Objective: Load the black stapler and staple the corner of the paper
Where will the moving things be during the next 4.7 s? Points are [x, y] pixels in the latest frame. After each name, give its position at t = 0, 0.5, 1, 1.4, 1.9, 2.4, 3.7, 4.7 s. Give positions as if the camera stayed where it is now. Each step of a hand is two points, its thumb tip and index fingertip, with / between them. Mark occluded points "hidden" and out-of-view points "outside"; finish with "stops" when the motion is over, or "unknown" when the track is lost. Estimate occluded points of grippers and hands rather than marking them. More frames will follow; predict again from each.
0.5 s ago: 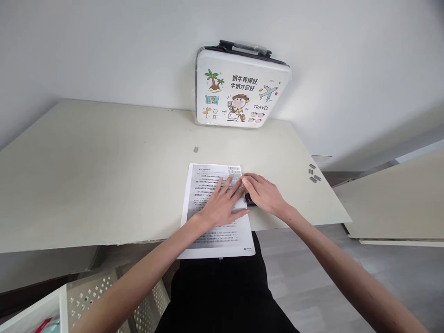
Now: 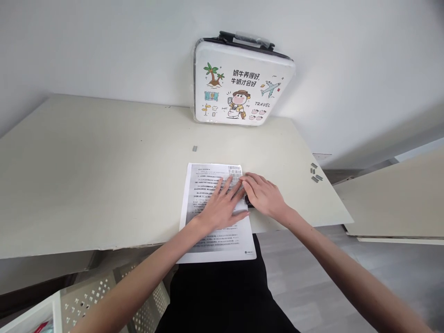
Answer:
black stapler: [249, 201] [250, 199] [268, 200] [284, 195] [308, 205] [302, 205] [242, 190] [243, 213]
printed paper sheets: [216, 208] [214, 211] [203, 211] [214, 210] [274, 167] [283, 165] stops
left hand: [251, 214]/[250, 186] [248, 213]/[246, 187] [225, 213]/[228, 187] [200, 240]/[209, 210] [275, 189]/[272, 168] [263, 174]/[262, 161] [194, 182]/[198, 176] [195, 194]/[203, 192]
right hand: [246, 182]/[240, 180] [249, 181]/[241, 176] [268, 205]/[270, 198] [282, 200]/[282, 194] [303, 212]/[306, 206] [298, 211]/[299, 205] [258, 187]/[247, 184] [257, 216]/[243, 219]

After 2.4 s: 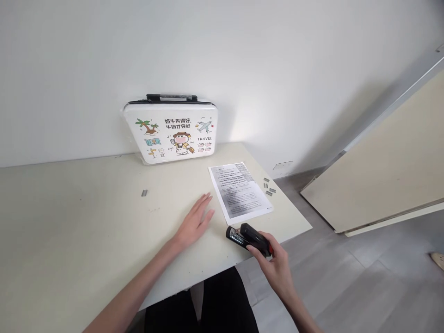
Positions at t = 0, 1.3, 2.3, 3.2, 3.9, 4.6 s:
black stapler: [248, 239] [186, 239] [165, 278] [160, 250] [128, 202] [129, 196]
small staple strip: hidden hidden hidden hidden [108, 274] [183, 243]
left hand: [213, 212]/[214, 197] [131, 245]/[140, 234] [138, 257]/[143, 254] [138, 267]/[144, 243] [95, 267]/[104, 255] [170, 241]/[184, 232]
right hand: [250, 244]/[253, 236] [206, 229]/[199, 226] [197, 270]/[170, 285] [167, 255]/[172, 244] [132, 206]/[137, 196] [185, 250]/[183, 246]

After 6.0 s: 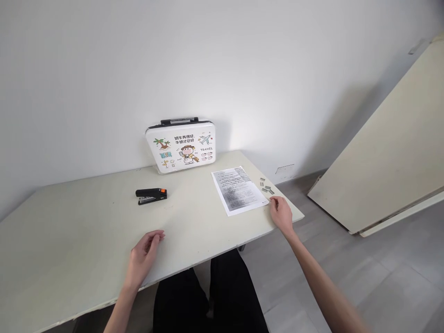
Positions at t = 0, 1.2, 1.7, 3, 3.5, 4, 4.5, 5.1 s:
black stapler: [151, 195] [151, 195] [151, 195] [151, 195] [151, 195] [151, 195] [154, 194] [199, 203]
printed paper sheets: [239, 189] [238, 190] [235, 201] [195, 240] [163, 248] [139, 251] [144, 244] [144, 244]
left hand: [160, 236]/[162, 235] [162, 235]/[164, 235] [171, 234]/[174, 234] [180, 264]/[184, 241] [175, 253]/[174, 230] [148, 257]/[150, 234] [153, 195]/[151, 190] [197, 204]/[195, 199]
right hand: [274, 201]/[270, 200] [267, 201]/[268, 206] [264, 217]/[266, 231] [242, 245]/[243, 261] [228, 234]/[231, 246] [229, 212]/[230, 221] [230, 210]/[230, 218] [233, 206]/[231, 214]

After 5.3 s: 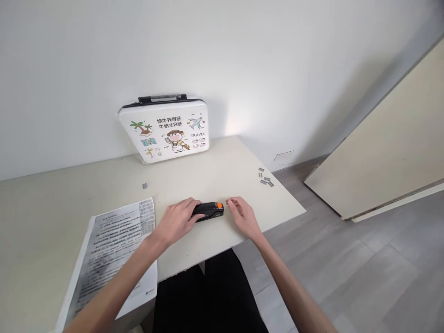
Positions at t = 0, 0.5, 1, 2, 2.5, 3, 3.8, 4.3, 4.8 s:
small staple strip: [144, 185] [144, 185] [144, 185] [162, 200] [170, 208] [171, 204] [173, 212] [174, 228] [174, 227]
left hand: [201, 212]/[201, 207] [199, 222]/[196, 216] [195, 221]/[191, 224] [149, 189]/[145, 190] [170, 205]/[169, 210] [172, 204]/[169, 208] [177, 212]/[175, 211] [179, 228]/[184, 227] [179, 226]/[183, 224]
right hand: [230, 202]/[226, 204] [223, 205]/[221, 211] stops

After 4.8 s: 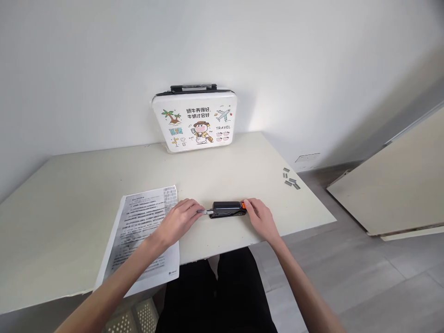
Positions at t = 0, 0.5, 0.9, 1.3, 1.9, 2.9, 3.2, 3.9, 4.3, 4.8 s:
black stapler: [228, 209] [227, 207] [227, 209] [228, 209] [226, 216] [228, 218] [228, 218] [220, 222] [217, 223] [217, 224]
printed paper sheets: [144, 236] [144, 236] [144, 236] [144, 236] [144, 236] [154, 243] [172, 241] [180, 242] stops
left hand: [203, 212]/[206, 211] [204, 211]/[206, 210] [205, 212]/[207, 212] [196, 215]/[199, 214] [218, 224]/[214, 217] [173, 271]/[182, 245] [190, 272]/[204, 249] [217, 233]/[214, 204] stops
right hand: [247, 201]/[241, 206] [247, 199]/[241, 204] [247, 201]/[241, 205] [242, 207]/[239, 204] [235, 218]/[233, 210] [235, 221]/[234, 212] [235, 221]/[234, 212] [213, 206]/[210, 204] [208, 207]/[206, 209] [207, 209]/[205, 208]

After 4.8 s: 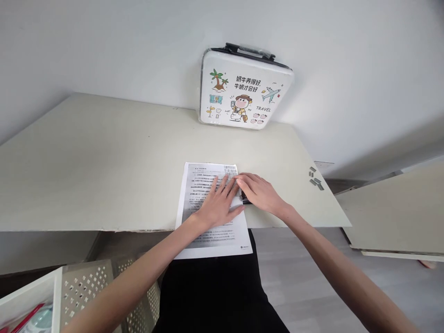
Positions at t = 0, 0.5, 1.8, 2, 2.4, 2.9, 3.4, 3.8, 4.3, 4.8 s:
black stapler: [246, 197] [245, 199] [245, 198] [253, 197] [268, 198] [275, 195] [302, 204] [303, 206] [251, 193] [232, 184]
printed paper sheets: [212, 207] hidden [210, 207] [205, 205] [204, 204] [218, 194] [273, 164] [282, 166] stops
right hand: [241, 180]/[233, 181] [239, 182]/[233, 179] [245, 184]/[237, 179] [253, 201]/[252, 192] [270, 203]/[272, 196] [277, 199]/[276, 195] [305, 209]/[304, 204] [306, 211]/[305, 207] [251, 197]/[253, 192] [251, 184]/[242, 180]

